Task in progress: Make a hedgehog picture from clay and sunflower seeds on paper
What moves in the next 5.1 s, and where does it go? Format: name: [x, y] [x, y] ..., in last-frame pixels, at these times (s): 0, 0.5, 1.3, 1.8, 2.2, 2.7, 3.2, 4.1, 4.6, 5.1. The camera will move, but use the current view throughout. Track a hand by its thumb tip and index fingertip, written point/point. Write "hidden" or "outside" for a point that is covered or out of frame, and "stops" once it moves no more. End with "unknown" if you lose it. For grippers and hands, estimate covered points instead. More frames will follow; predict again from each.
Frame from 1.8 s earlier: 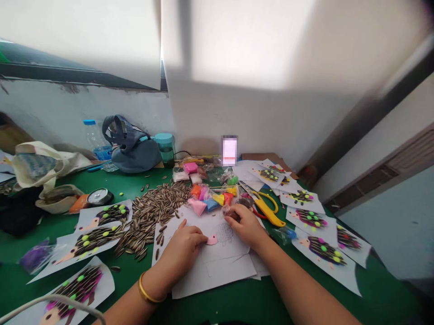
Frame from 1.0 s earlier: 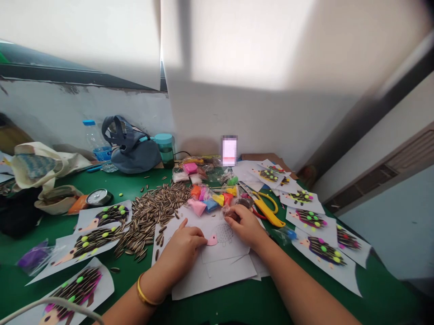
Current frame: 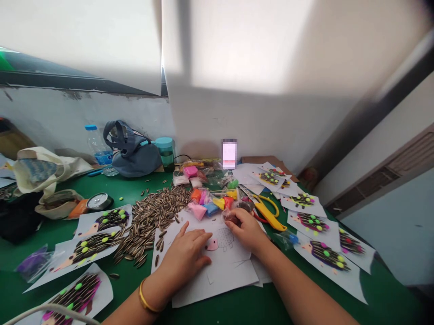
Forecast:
small plastic bag of brown clay: [232, 218] [217, 237] [213, 243] [212, 244] [210, 245] [213, 245] [206, 251] [205, 252] [214, 246] [209, 255]
left hand: [205, 258]/[212, 237] [202, 239]/[206, 231] [211, 247]/[210, 245] [209, 243]/[206, 245] [212, 247]/[211, 243] [210, 247]/[207, 246] [212, 252]/[206, 251] [211, 254]/[206, 251] [209, 241]/[208, 246] [214, 255]/[212, 250]
right hand: [228, 222]/[228, 220] [217, 243]/[213, 236] [210, 255]/[207, 238] [209, 255]/[203, 230] [208, 256]/[202, 234] [210, 254]/[206, 230] [206, 260]/[198, 239] [202, 263]/[195, 239] [210, 270]/[205, 233] [205, 274]/[200, 238]

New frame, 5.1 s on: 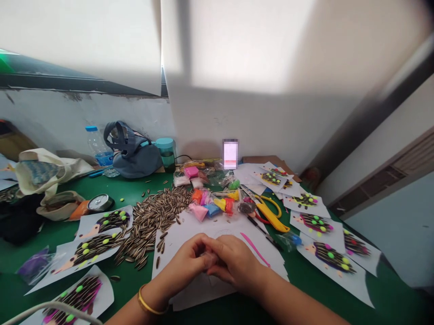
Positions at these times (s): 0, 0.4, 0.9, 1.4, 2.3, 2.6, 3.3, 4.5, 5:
small plastic bag of brown clay: [211, 257] [214, 252] [211, 259] [215, 249] [238, 218] [241, 213] [237, 211] [241, 216] [236, 216]
left hand: [216, 257]/[214, 252] [212, 250]/[206, 250] [216, 257]/[211, 253] [210, 247]/[208, 248] [206, 242]/[206, 227] [209, 264]/[214, 230] [210, 264]/[217, 248] [208, 262]/[216, 233] [211, 250]/[211, 234]
right hand: [206, 277]/[202, 240] [207, 271]/[204, 237] [211, 262]/[200, 241] [215, 261]/[207, 236] [234, 222]/[234, 220] [243, 219]/[245, 217] [239, 222]/[231, 217] [245, 225]/[242, 225] [236, 228]/[234, 228]

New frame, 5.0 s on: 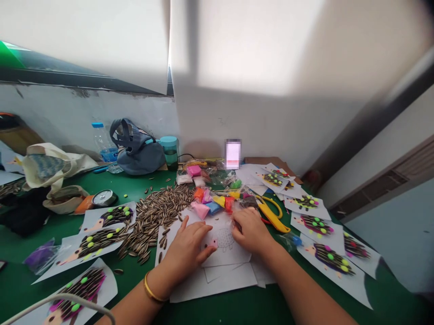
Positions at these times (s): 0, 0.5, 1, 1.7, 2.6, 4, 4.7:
small plastic bag of brown clay: [237, 215] [228, 222] [232, 220] [225, 232] [216, 243] [216, 240] [219, 240]
left hand: [213, 247]/[213, 231] [213, 260]/[214, 229] [211, 266]/[215, 230] [211, 243]/[213, 230] [208, 239]/[208, 242] [208, 234]/[202, 234] [211, 238]/[206, 238]
right hand: [237, 227]/[235, 227] [229, 231]/[223, 226] [233, 226]/[229, 222] [225, 234]/[220, 226] [219, 243]/[218, 242] [223, 246]/[216, 235] [218, 245]/[218, 240]

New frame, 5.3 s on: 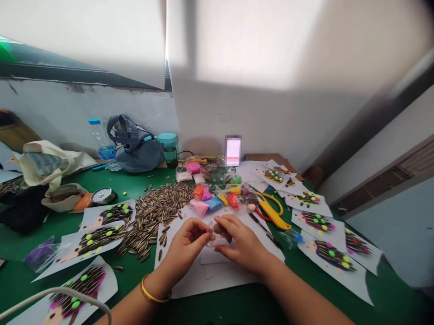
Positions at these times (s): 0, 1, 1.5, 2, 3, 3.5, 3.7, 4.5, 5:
small plastic bag of brown clay: [220, 232] [241, 214] [236, 224] [218, 236] [216, 242] [216, 240] [215, 239] [215, 240] [222, 243]
left hand: [210, 234]/[207, 231] [206, 230]/[207, 230] [208, 234]/[211, 232] [209, 238]/[211, 234] [214, 243]/[214, 241] [213, 242]/[214, 236] [210, 240]/[210, 238] [213, 243]/[213, 238] [211, 240]/[211, 243]
right hand: [217, 247]/[213, 220] [232, 216]/[232, 218] [232, 222]/[228, 225] [217, 250]/[211, 235] [220, 239]/[222, 250] [220, 240]/[219, 250] [219, 238]/[217, 246] [218, 240]/[219, 250] [212, 257]/[212, 235]

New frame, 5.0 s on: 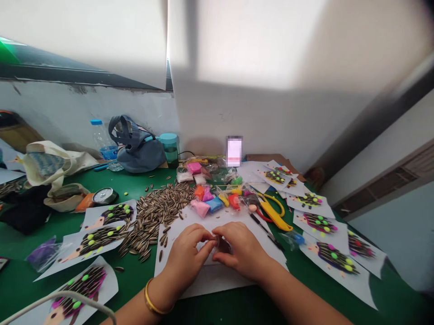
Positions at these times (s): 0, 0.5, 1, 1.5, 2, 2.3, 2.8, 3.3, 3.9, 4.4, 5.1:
left hand: [212, 241]/[212, 244] [215, 245]/[219, 238] [214, 240]/[209, 246] [213, 243]/[216, 240] [214, 242]/[208, 249] [214, 240]/[213, 242] [207, 232]/[209, 225] [207, 233]/[212, 221] [207, 234]/[208, 223] [217, 243]/[217, 235] [213, 239]/[213, 242]
right hand: [213, 258]/[213, 236] [223, 245]/[213, 240] [220, 249]/[218, 243] [222, 246]/[219, 244] [220, 248]/[216, 245] [220, 248]/[214, 247] [223, 244]/[217, 243] [223, 243]/[218, 243] [224, 241]/[219, 238] [221, 246]/[215, 241] [220, 243]/[217, 238]

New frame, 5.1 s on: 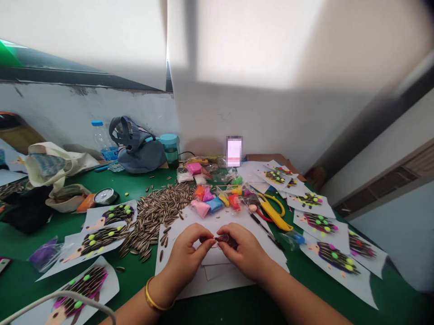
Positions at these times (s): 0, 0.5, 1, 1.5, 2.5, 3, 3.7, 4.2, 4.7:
small plastic bag of brown clay: [226, 240] [223, 242] [225, 239] [254, 209] [264, 209] stops
paper with hedgehog outline and pink clay face: [216, 256] [216, 256] [216, 256] [216, 256] [225, 242] [224, 242] [225, 242] [223, 239] [221, 237]
left hand: [214, 239]/[213, 242] [214, 242]/[216, 241] [212, 245]/[221, 238] [209, 237]/[214, 231] [202, 226]/[205, 222] [194, 218]/[195, 213] [194, 228]/[196, 229] [191, 223]/[193, 226] [191, 221]/[191, 225]
right hand: [220, 243]/[217, 238] [218, 251]/[210, 231] [218, 246]/[213, 229] [258, 211]/[251, 198] [246, 230]/[238, 223] [247, 226]/[234, 221] [242, 257]/[234, 233] [240, 253]/[230, 240] [237, 251]/[228, 239]

